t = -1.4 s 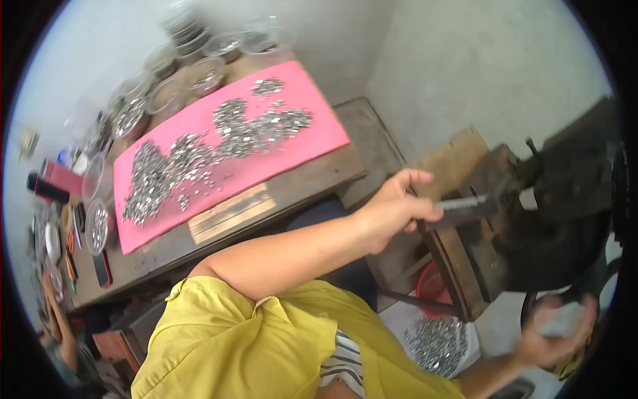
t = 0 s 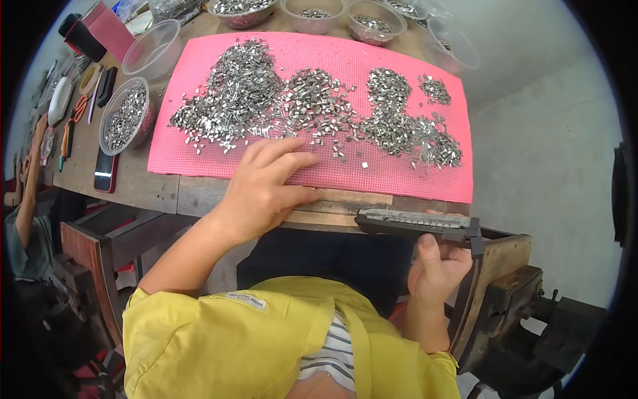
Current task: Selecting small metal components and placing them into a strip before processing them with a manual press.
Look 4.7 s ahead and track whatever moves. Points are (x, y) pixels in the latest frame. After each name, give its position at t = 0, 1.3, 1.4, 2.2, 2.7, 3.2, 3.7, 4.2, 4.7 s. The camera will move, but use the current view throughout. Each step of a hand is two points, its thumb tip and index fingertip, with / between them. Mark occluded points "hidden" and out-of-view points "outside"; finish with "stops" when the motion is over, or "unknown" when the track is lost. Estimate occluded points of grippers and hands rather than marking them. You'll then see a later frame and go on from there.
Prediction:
dark metal sliding jig: (419, 223) (410, 216) (408, 217) (359, 196) stops
metal link strip: hidden hidden hidden (366, 196) (374, 205) (366, 217) (402, 137) (443, 44) (443, 44)
left hand: (297, 201)/(312, 191) (382, 228)/(408, 202) (377, 227)/(403, 203) (198, 187)/(170, 155) (350, 198)/(386, 181) (354, 212)/(342, 136) outside outside/(184, 386) (347, 180)/(344, 153)
right hand: (418, 242)/(447, 217) (457, 229)/(424, 205) (456, 224)/(424, 205) (411, 203)/(424, 211) (395, 209)/(402, 205) (401, 218)/(402, 208) (440, 137)/(430, 136) (465, 50)/(461, 43) (426, 106)/(420, 104)

